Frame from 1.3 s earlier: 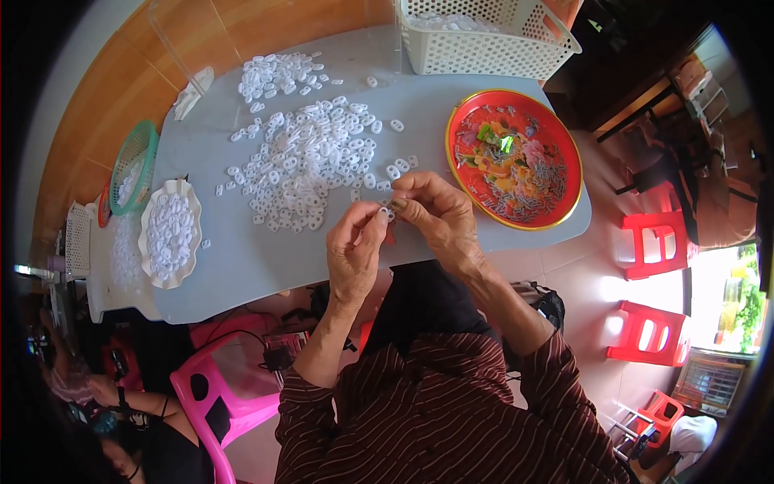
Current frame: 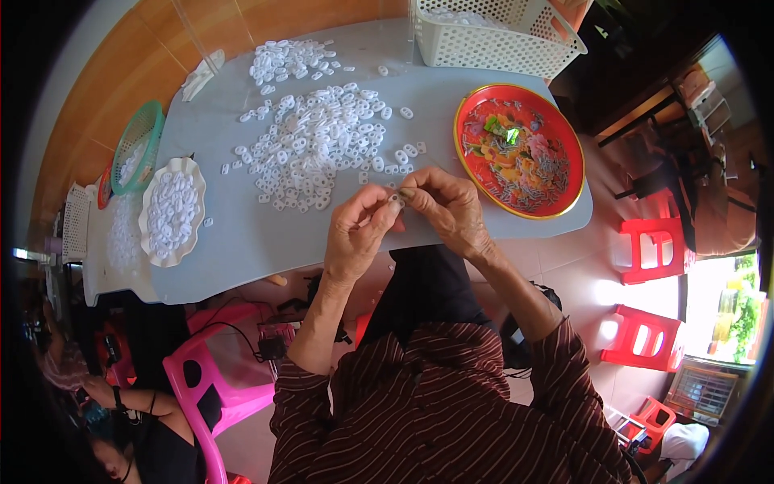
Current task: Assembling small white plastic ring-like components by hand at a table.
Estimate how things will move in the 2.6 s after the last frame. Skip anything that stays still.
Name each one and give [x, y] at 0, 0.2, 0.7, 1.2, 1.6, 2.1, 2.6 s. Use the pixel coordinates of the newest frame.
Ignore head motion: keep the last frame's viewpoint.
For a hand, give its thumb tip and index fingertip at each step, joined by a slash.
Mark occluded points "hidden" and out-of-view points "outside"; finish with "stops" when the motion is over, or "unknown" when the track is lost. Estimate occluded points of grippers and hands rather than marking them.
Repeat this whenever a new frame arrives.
left hand: [393, 202]/[394, 202] [396, 204]/[397, 205] [394, 200]/[396, 201] [380, 194]/[382, 191] [368, 168]/[377, 156] [367, 167]/[378, 152] [366, 168]/[372, 152]
right hand: [404, 195]/[402, 192] [404, 190]/[405, 193] [402, 188]/[403, 193] [408, 193]/[408, 192] [392, 216]/[396, 209] stops

